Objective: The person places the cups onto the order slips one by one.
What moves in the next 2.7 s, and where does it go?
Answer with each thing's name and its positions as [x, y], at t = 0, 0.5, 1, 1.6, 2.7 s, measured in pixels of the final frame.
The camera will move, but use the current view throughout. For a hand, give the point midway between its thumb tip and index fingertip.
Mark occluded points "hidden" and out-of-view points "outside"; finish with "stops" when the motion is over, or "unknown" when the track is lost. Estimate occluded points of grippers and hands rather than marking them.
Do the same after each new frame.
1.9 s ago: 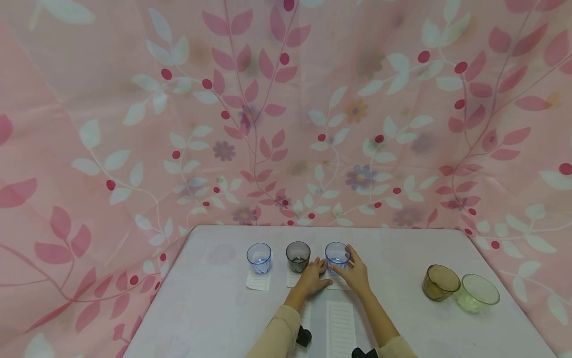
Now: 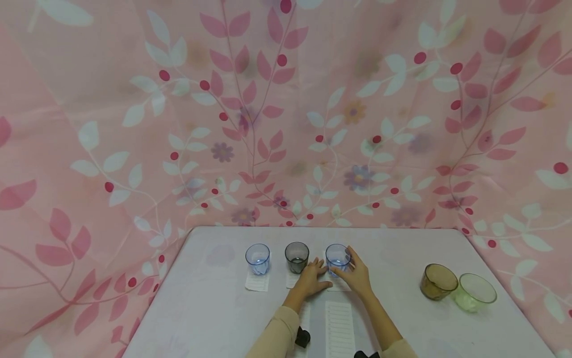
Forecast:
left hand: [328, 277] [329, 278] [328, 278] [327, 274] [275, 297]
right hand: [340, 258] [344, 261] [374, 272] [426, 299] [486, 296]

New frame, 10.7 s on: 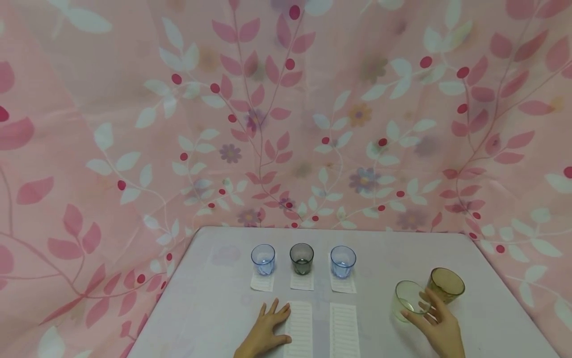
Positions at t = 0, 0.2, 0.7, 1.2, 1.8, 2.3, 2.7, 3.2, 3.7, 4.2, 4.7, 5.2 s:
clear light green cup: [411, 301] [396, 299] [366, 295] [342, 296] [314, 302] [308, 305] [304, 306] [298, 308] [297, 312] stops
right hand: [415, 300] [399, 297] [368, 294] [343, 295] [315, 300] [310, 304] [306, 306] [299, 307] [298, 312] stops

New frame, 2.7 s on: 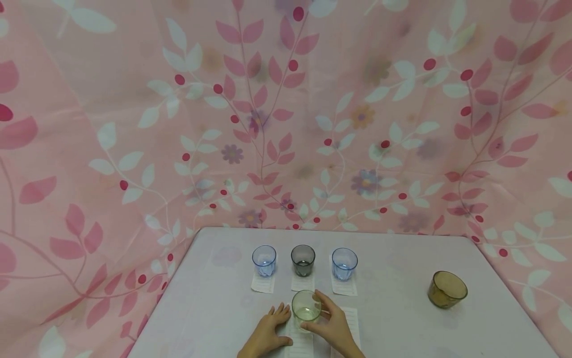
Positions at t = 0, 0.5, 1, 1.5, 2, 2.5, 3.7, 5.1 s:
clear light green cup: [306, 308] [299, 310] [299, 314] stops
left hand: [290, 329] [292, 330] [293, 330] [294, 331] [294, 331] [294, 331] [294, 329] [334, 351]
right hand: [307, 308] [300, 310] [299, 314] [298, 318] [299, 317] [299, 316] [311, 317] [432, 292]

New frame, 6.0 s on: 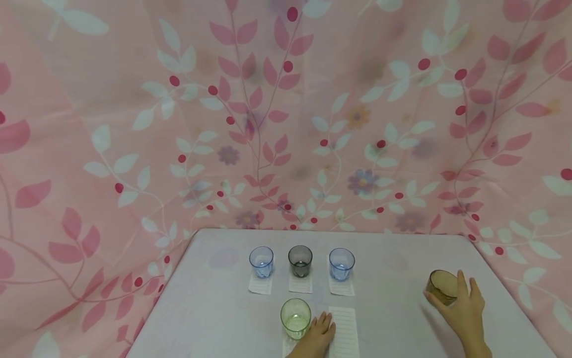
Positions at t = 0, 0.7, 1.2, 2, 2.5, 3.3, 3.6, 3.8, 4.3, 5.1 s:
clear amber cup: [442, 286] [443, 286] [443, 287] [444, 288] [424, 292] [382, 305] [372, 307] [366, 310] [359, 313] [353, 312]
right hand: [442, 284] [448, 285] [449, 285] [452, 287] [429, 292] [386, 303] [375, 306] [369, 309] [361, 312] [355, 311]

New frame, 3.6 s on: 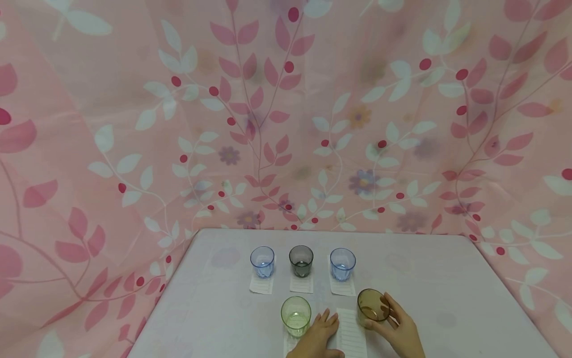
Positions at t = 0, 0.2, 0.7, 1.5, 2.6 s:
clear amber cup: [373, 307] [367, 310] [360, 313] [354, 312] [353, 310]
right hand: [376, 306] [370, 309] [362, 312] [356, 311] [356, 310]

